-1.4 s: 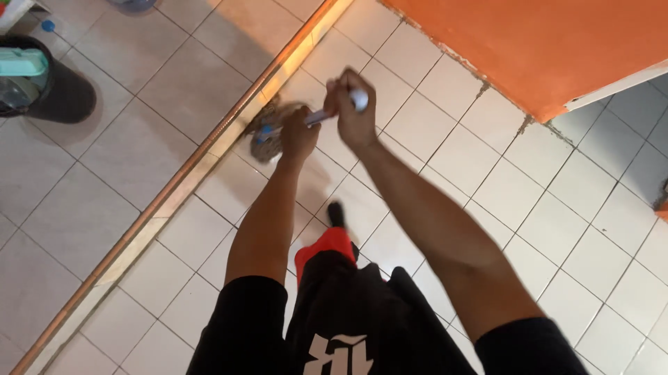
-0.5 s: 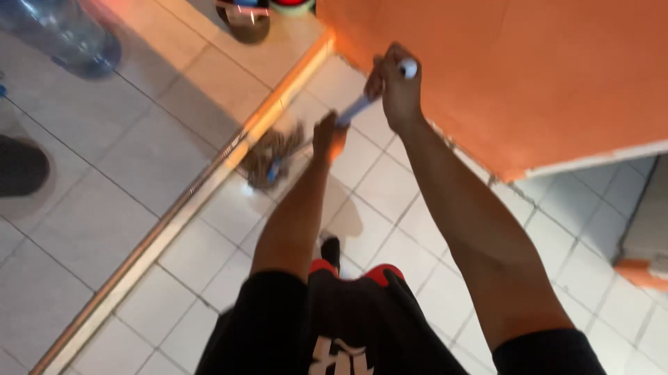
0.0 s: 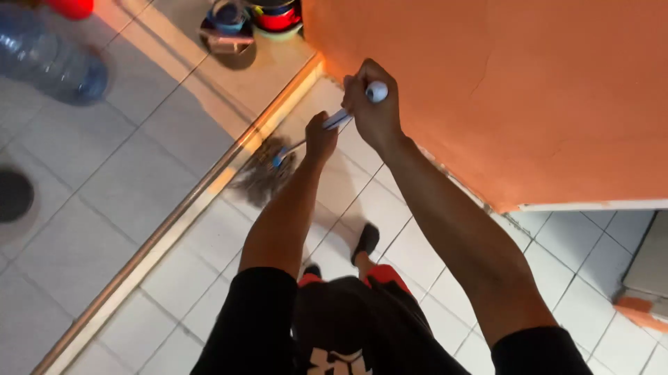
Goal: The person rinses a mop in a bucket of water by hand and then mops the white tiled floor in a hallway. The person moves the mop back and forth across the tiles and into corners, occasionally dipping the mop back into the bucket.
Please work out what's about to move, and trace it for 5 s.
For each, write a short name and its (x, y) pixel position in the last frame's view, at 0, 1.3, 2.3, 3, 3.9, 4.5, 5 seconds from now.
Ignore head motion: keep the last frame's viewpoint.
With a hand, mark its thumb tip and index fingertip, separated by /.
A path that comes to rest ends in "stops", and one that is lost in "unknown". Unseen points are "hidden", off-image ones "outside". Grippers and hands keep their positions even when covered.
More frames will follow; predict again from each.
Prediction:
string mop with white and blue handle: (315, 134) (380, 67) (278, 202) (326, 261) (338, 274) (466, 270) (445, 236)
left hand: (333, 124)/(329, 125) (386, 76)/(377, 67) (293, 174)/(287, 176) (336, 219)/(330, 218) (356, 217)/(346, 211) (471, 243)/(466, 234) (449, 226)/(446, 209)
right hand: (353, 81)/(362, 96) outside/(393, 4) (308, 133)/(316, 146) (336, 239)/(356, 245) (346, 279)/(363, 292) (472, 223)/(482, 234) (529, 214)/(533, 229)

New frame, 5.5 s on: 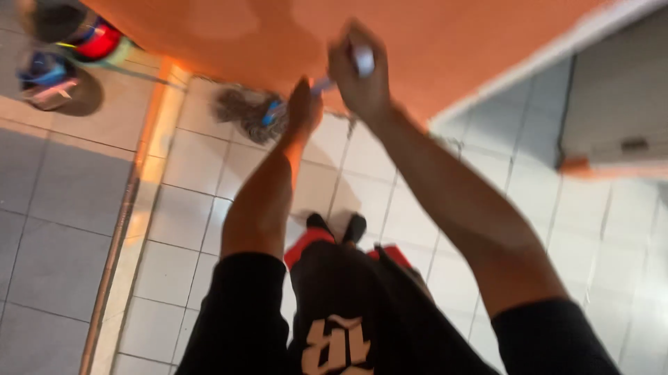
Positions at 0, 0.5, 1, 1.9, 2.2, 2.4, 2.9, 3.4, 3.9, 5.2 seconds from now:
string mop with white and blue handle: (303, 96) (345, 115) (241, 89) (200, 98) (212, 102) (222, 130) (238, 145) (261, 180) (289, 161) (355, 199)
left hand: (316, 99)/(312, 93) (373, 92)/(382, 89) (270, 91)/(269, 85) (233, 75)/(230, 79) (238, 79)/(232, 75) (249, 106)/(242, 106) (269, 126)/(263, 123) (289, 144)/(282, 150) (316, 146)/(315, 132) (374, 175)/(366, 183)
right hand: (334, 48)/(344, 62) (314, 65)/(329, 73) (257, 32)/(264, 41) (148, 19)/(167, 36) (156, 12)/(171, 23) (194, 24)/(206, 41) (223, 101)/(234, 115) (238, 75)/(258, 98) (291, 142)/(303, 167) (385, 108)/(393, 135)

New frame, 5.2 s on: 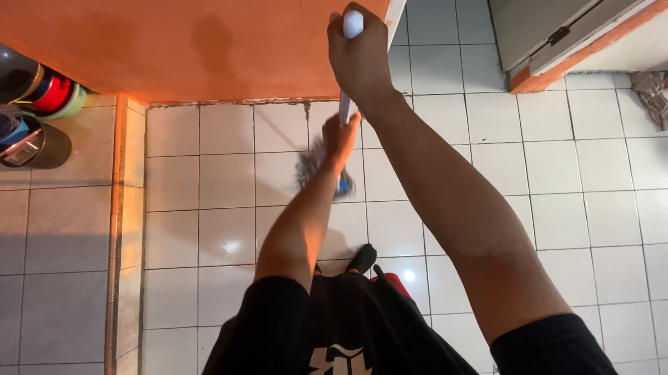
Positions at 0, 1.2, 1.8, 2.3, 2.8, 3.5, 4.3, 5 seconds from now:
string mop with white and blue handle: (343, 130) (333, 137) (369, 149) (214, 178) (280, 178) (346, 183) (207, 344) (216, 291)
left hand: (356, 115)/(352, 127) (350, 129)/(342, 133) (389, 138)/(379, 121) (239, 166)/(231, 167) (301, 157)/(298, 159) (362, 175)/(359, 173) (228, 309)/(224, 309) (233, 245)/(225, 238)
right hand: (331, 19)/(346, 41) (373, 100)/(384, 111) (337, 114)/(354, 123) (228, 146)/(233, 156) (249, 130)/(265, 138) (341, 147)/(357, 154) (187, 294)/(194, 297) (173, 345)/(188, 331)

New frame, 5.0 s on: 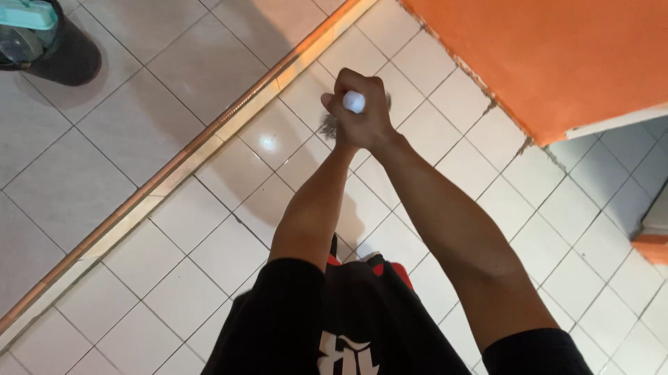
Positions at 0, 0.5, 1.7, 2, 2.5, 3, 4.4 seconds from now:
string mop with white and blue handle: (351, 112) (279, 222) (326, 240) (233, 331) outside outside outside
left hand: (374, 105)/(369, 96) (295, 189)/(285, 196) (331, 205)/(324, 198) (254, 278)/(239, 284) (201, 330)/(191, 338) (169, 330)/(160, 328) outside
right hand: (327, 98)/(346, 102) (298, 159)/(309, 168) (304, 243)/(329, 242) (241, 313)/(252, 319) (175, 373)/(185, 371) outside outside

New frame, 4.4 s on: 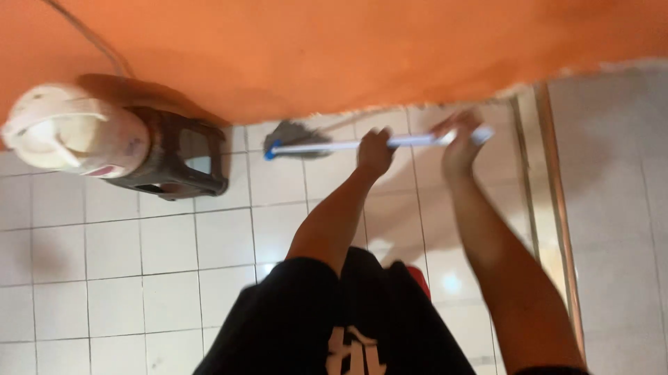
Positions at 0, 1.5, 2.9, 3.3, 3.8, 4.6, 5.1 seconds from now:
string mop with white and blue handle: (367, 144) (280, 151) (316, 112) (305, 97) (344, 96) (378, 79) (332, 78)
left hand: (395, 146)/(388, 137) (299, 124)/(297, 133) (340, 96)/(336, 108) (330, 84)/(334, 88) (371, 94)/(363, 103) (398, 82)/(389, 91) (359, 82)/(351, 83)
right hand: (462, 117)/(452, 129) (277, 67)/(301, 89) outside/(290, 22) (283, 52)/(298, 71) outside/(334, 20) outside (363, 19)/(368, 31)

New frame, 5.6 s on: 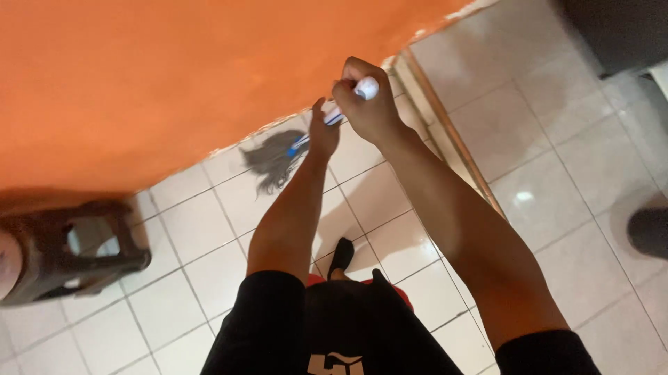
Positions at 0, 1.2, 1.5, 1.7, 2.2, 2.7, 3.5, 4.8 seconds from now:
string mop with white and blue handle: (322, 127) (290, 200) (384, 177) (424, 171) (389, 189) (311, 219) (408, 198) (321, 272)
left hand: (341, 116)/(324, 98) (321, 182)/(309, 173) (414, 149)/(401, 146) (444, 151)/(436, 139) (407, 164)/(400, 160) (326, 184)/(320, 180) (419, 174)/(408, 164) (327, 219)/(326, 225)
right hand: (339, 86)/(342, 91) (349, 184)/(351, 193) (461, 141)/(460, 153) (457, 157)/(453, 167) (427, 162)/(439, 172) (368, 206)/(369, 216) (391, 201)/(411, 203) (325, 258)/(348, 265)

